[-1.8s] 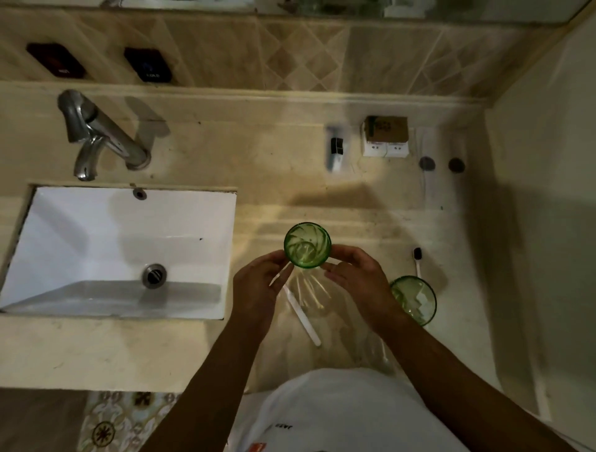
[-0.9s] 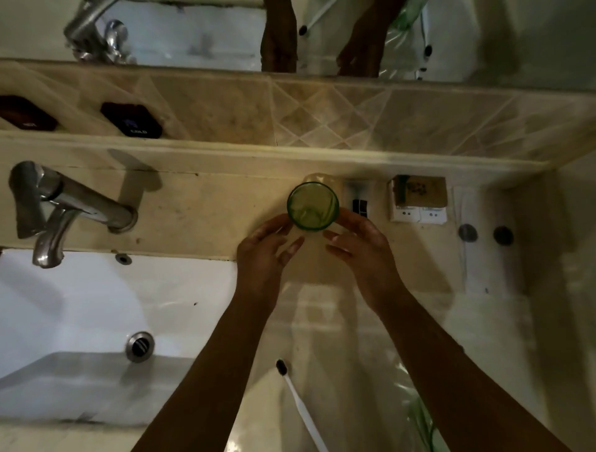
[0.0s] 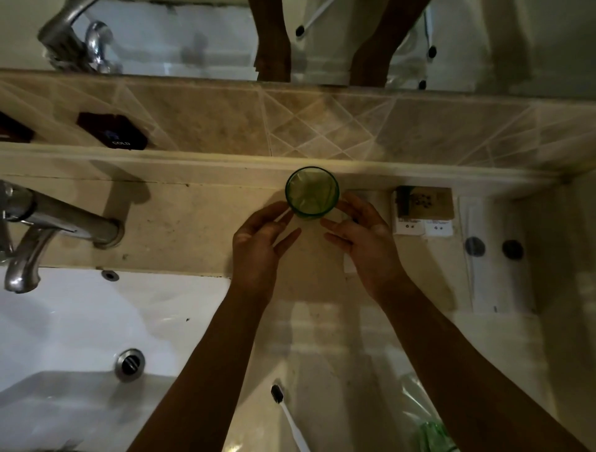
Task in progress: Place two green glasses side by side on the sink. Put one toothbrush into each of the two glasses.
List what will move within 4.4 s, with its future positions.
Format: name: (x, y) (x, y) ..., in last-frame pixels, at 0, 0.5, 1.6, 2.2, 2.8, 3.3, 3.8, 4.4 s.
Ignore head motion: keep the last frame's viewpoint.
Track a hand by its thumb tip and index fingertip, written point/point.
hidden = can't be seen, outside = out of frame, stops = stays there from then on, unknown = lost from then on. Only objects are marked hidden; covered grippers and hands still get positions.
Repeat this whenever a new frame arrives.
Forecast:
green drinking glass: (435, 437) (435, 437) (371, 389) (267, 284) (239, 213) (238, 189) stops
white toothbrush with black bristles: (469, 403) (469, 403) (469, 403) (469, 403) (469, 403) (469, 403) (469, 403) (469, 422)
left hand: (278, 229)/(283, 210) (339, 334)/(350, 327) (347, 432)/(349, 388) (248, 316)/(243, 294) (226, 247)/(218, 227) (224, 228)/(216, 208) (259, 270)/(264, 248) (327, 323)/(332, 302)
right hand: (335, 224)/(343, 196) (468, 340)/(455, 324) (390, 421)/(393, 402) (282, 313)/(291, 293) (255, 245)/(260, 221) (253, 229)/(258, 203) (295, 273)/(291, 251) (475, 445)/(498, 433)

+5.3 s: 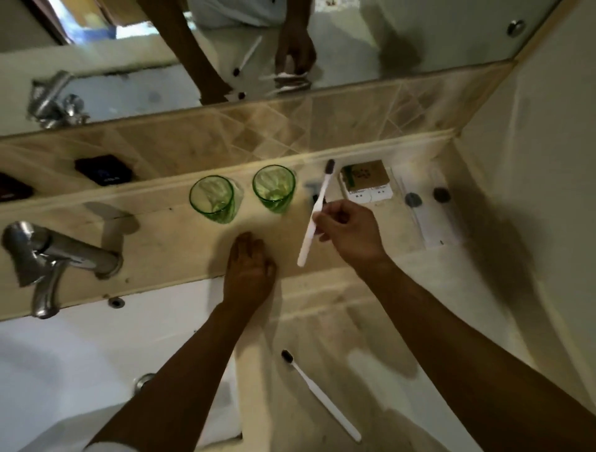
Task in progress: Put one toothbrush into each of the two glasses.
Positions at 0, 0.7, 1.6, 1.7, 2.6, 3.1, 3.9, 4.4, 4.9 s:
white toothbrush with black bristles: (316, 213) (297, 162) (288, 165) (288, 165) (286, 168) (288, 168) (289, 160) stops
white toothbrush with black bristles: (320, 395) (320, 395) (320, 395) (320, 395) (320, 395) (320, 395) (324, 391) (322, 281) (244, 168)
left hand: (271, 261)/(257, 247) (274, 252)/(260, 233) (274, 251)/(261, 235) (274, 252)/(261, 235) (275, 250)/(260, 231) (274, 251)/(260, 232) (273, 255)/(261, 238) (264, 262)/(253, 241) (174, 235)/(163, 234)
right hand: (318, 212)/(319, 215) (297, 162)/(296, 167) (288, 159)/(289, 163) (290, 156)/(291, 163) (288, 160)/(292, 167) (289, 160)/(294, 171) (305, 392)/(316, 389) (301, 275)/(303, 271) (223, 163)/(228, 171)

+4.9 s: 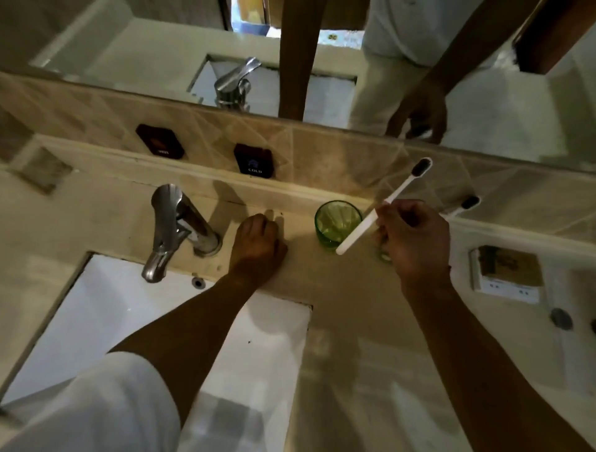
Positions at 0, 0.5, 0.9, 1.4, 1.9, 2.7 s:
white toothbrush with black bristles: (383, 208) (373, 193) (345, 209) (347, 204) (356, 207) (360, 210)
left hand: (277, 243)/(266, 236) (283, 241)/(275, 220) stops
right hand: (382, 202)/(382, 213) (382, 191)/(377, 199) (345, 207)/(343, 217) (348, 203)/(354, 212) (361, 206)/(359, 216) (366, 211)/(361, 227)

